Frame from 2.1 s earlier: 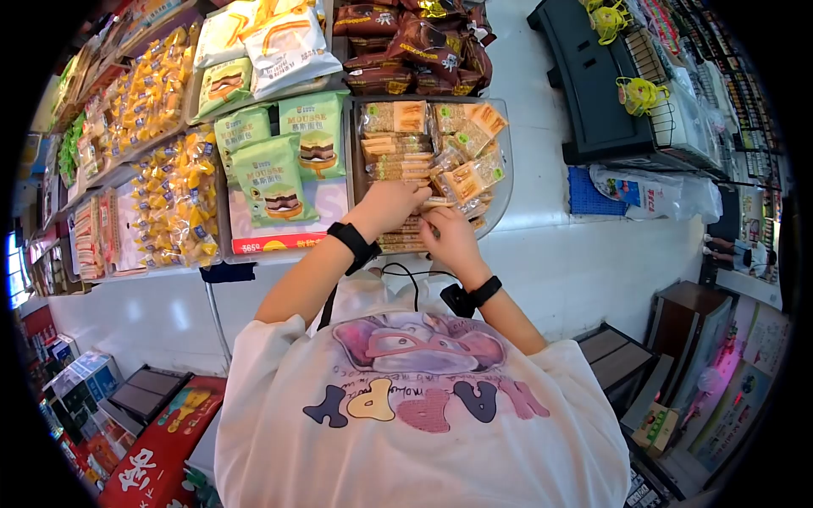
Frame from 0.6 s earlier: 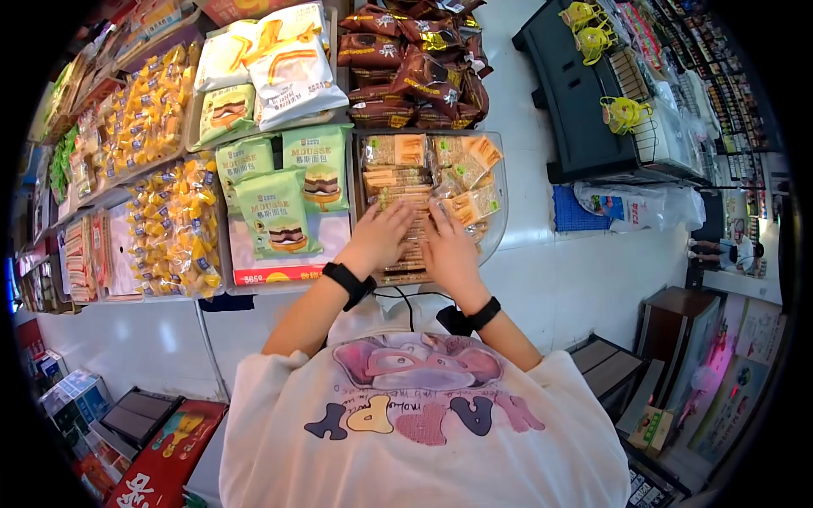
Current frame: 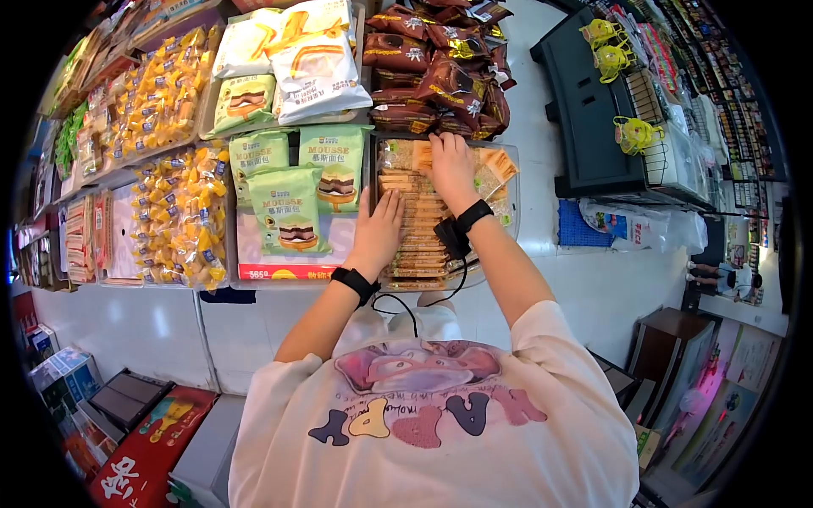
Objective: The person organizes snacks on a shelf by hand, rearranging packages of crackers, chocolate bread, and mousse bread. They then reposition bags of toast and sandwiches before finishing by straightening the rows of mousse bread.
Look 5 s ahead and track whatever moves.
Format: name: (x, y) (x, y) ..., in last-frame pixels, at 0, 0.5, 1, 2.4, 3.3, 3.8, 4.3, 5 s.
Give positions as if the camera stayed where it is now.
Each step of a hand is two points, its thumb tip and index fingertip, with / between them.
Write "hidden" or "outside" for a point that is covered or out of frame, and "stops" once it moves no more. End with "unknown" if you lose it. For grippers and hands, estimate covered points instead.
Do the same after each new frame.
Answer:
left hand: (399, 230)/(401, 198) (400, 212)/(398, 199) (393, 210)/(397, 195) (397, 270)/(413, 251) (378, 291)/(404, 268) (398, 293)/(409, 263) (399, 296)/(410, 267) (427, 258)/(422, 226)
right hand: (426, 168)/(433, 132) (430, 171)/(434, 145) (432, 164)/(432, 136) (458, 284)/(452, 267) (454, 289)/(443, 275) (452, 282)/(446, 276) (451, 283)/(450, 281) (433, 245)/(442, 222)

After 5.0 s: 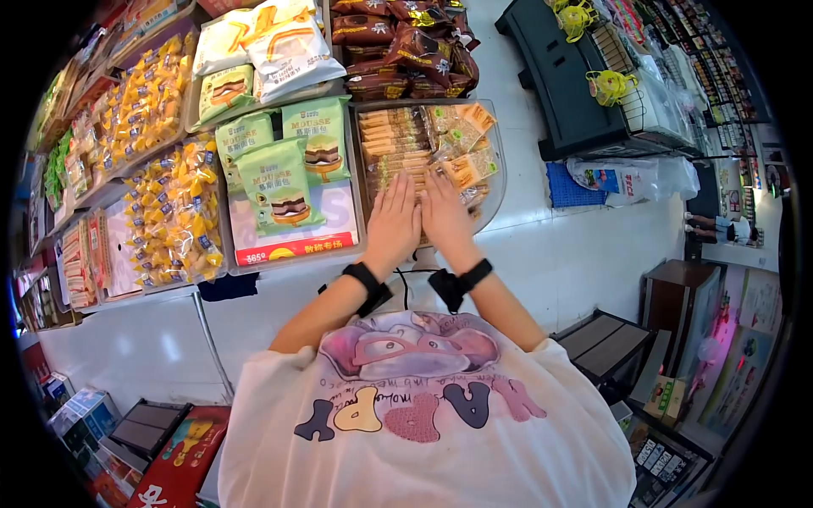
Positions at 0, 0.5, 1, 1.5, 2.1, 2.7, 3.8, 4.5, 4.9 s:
clear cracker packet: (470, 169) (470, 169) (470, 169) (473, 171) (528, 194) (486, 183) (464, 195) (457, 195) (475, 195)
clear cracker packet: (452, 184) (452, 184) (452, 184) (452, 184) (470, 178) (393, 175) (383, 174) stops
left hand: (419, 209)/(409, 178) (416, 203)/(407, 176) (420, 201)/(412, 175) (419, 203)/(412, 175) (454, 176)/(433, 156) (366, 174)/(355, 175) (443, 207)/(438, 188) (432, 202)/(427, 189) (454, 205)/(464, 183)
right hand: (423, 197)/(429, 174) (423, 201)/(429, 177) (446, 201)/(444, 176) (479, 179)/(481, 153) (532, 198)/(538, 186) (494, 186)/(498, 173) (512, 210)/(517, 193) (483, 206)/(483, 201) (487, 215)/(488, 208)

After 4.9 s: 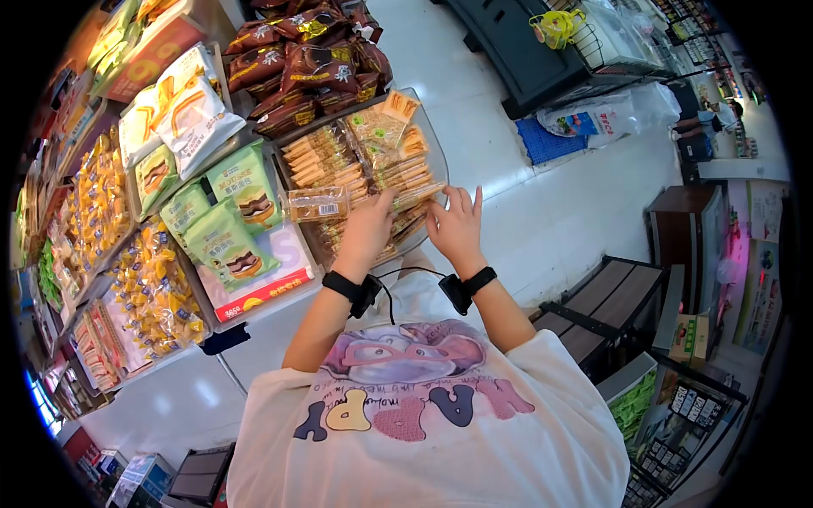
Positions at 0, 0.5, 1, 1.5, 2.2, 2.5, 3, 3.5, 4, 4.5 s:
clear cracker packet: (316, 204) (316, 204) (316, 204) (316, 204) (316, 204) (316, 204) (316, 204) (316, 204) (322, 202) (394, 219)
clear cracker packet: (391, 119) (391, 119) (391, 119) (391, 119) (382, 126) (393, 149) (400, 171) stops
left hand: (391, 216)/(395, 191) (400, 211)/(410, 185) (392, 218)/(401, 193) (399, 217)/(412, 198) (403, 215)/(401, 200) (383, 184)/(364, 153) (378, 197)/(375, 160) (394, 203)/(382, 170) (319, 219)/(316, 188) (389, 227)/(392, 208)
right hand: (433, 215)/(432, 207) (434, 219)/(433, 210) (438, 197)/(433, 192) (439, 198)/(438, 200) (388, 131)/(404, 100) (398, 154)/(418, 129) (428, 160)/(435, 163) (433, 158)/(439, 159) (449, 181)/(452, 167) (408, 211)/(409, 199)

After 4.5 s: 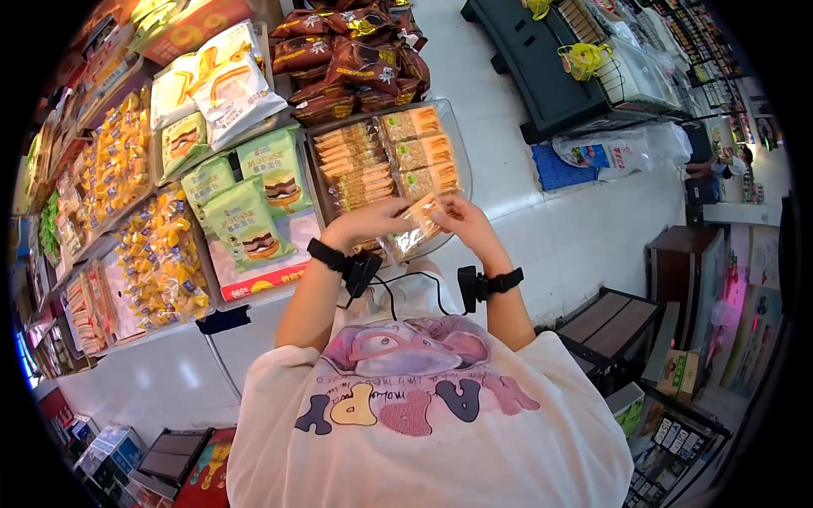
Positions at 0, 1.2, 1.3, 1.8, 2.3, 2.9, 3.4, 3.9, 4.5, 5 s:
brown chocolate bread bag: (362, 65) (362, 65) (362, 65) (362, 65) (362, 65) (362, 65) (350, 64) (360, 50) (532, 91) (242, 168)
left hand: (415, 227)/(417, 210) (400, 209)/(403, 205) (401, 209)/(404, 206) (394, 223)/(391, 216) (343, 264)/(337, 256) (361, 286)/(350, 246) (362, 278)/(334, 254) (296, 311)/(268, 293) (228, 275)/(209, 222) (230, 193)/(232, 162)
right hand: (433, 215)/(434, 204) (449, 211)/(456, 208) (451, 215)/(458, 211) (456, 227)/(462, 225) (494, 227)/(504, 216) (419, 98)/(433, 49) (363, 82)/(361, 40) (366, 72)/(373, 30) (534, 71)/(573, 70) (273, 188)/(308, 141)

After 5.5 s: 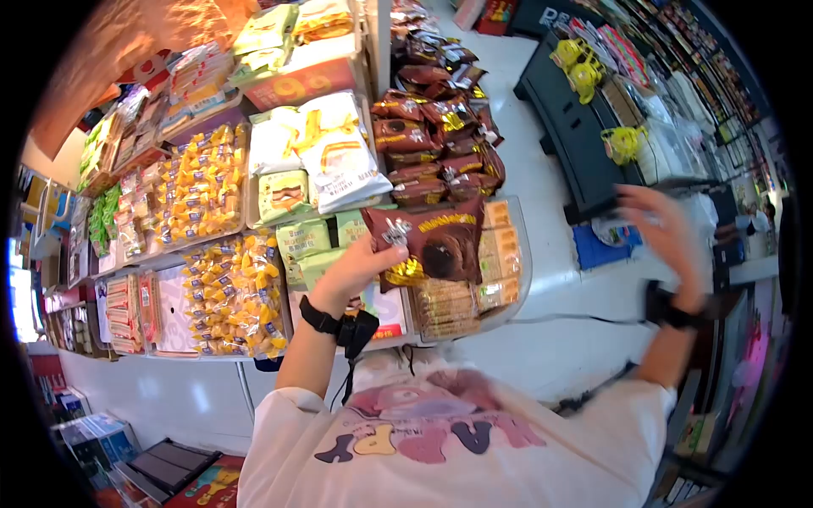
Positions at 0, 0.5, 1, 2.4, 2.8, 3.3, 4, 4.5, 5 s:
brown chocolate bread bag: (428, 244) (437, 230) (425, 218) (357, 238) (425, 247) (439, 248) (440, 233) stops
brown chocolate bread bag: (406, 136) (406, 136) (406, 136) (422, 136) (463, 233) (450, 287) (448, 259) (444, 270) (444, 270)
left hand: (402, 247)/(410, 226) (393, 205)/(418, 207) (393, 210)/(412, 219) (310, 245)/(335, 247) (413, 248)/(422, 252) (428, 260)/(403, 239) (404, 251)/(395, 251) (414, 256)/(402, 243) (406, 232)/(409, 221)
right hand: (635, 216)/(628, 192) (693, 191)/(689, 178) (460, 214)/(460, 221) (456, 124)/(465, 126) (469, 220)/(484, 221) (465, 266)/(476, 237) (479, 251)/(478, 251) (480, 122)/(490, 110) (458, 124)/(468, 121)

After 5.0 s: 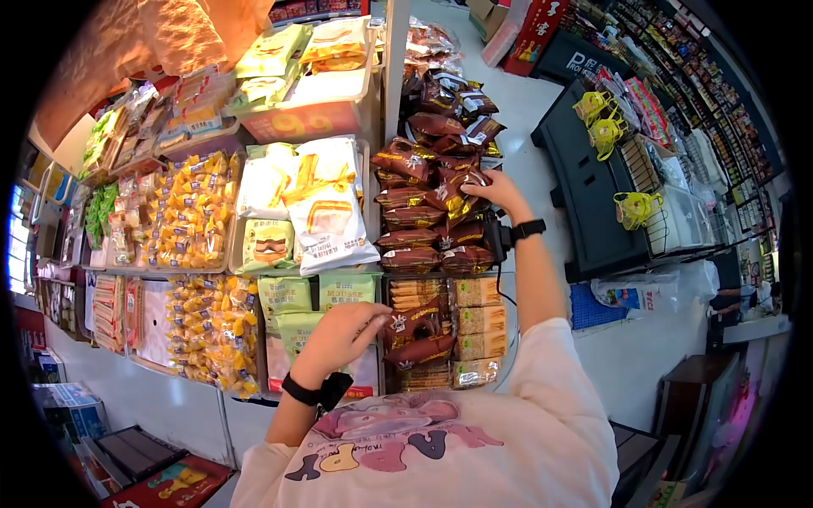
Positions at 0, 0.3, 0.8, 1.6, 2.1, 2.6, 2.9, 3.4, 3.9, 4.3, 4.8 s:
brown chocolate bread bag: (457, 192) (472, 224) (421, 304) (353, 308) (331, 309) (353, 311) (362, 316) (369, 313) (375, 310) (361, 300) (373, 296)
brown chocolate bread bag: (403, 163) (403, 163) (403, 163) (403, 163) (402, 150) (506, 209) (476, 245) (469, 254) (536, 158) (509, 158) (505, 167)
left hand: (382, 324)/(387, 310) (410, 309)/(412, 294) (413, 315)/(390, 275) (343, 322)/(321, 280) (319, 325)/(297, 288) (341, 326)/(323, 284) (350, 331)/(330, 284) unknown
right hand: (463, 192)/(475, 187) (494, 221)/(504, 207) (489, 272)/(482, 261) (481, 179)/(489, 169) (421, 161)/(420, 142) (514, 222)/(520, 221) (482, 258)/(489, 233) (476, 264)/(481, 230) (536, 169)/(554, 149) (509, 168)/(517, 153) (495, 177)/(510, 168)

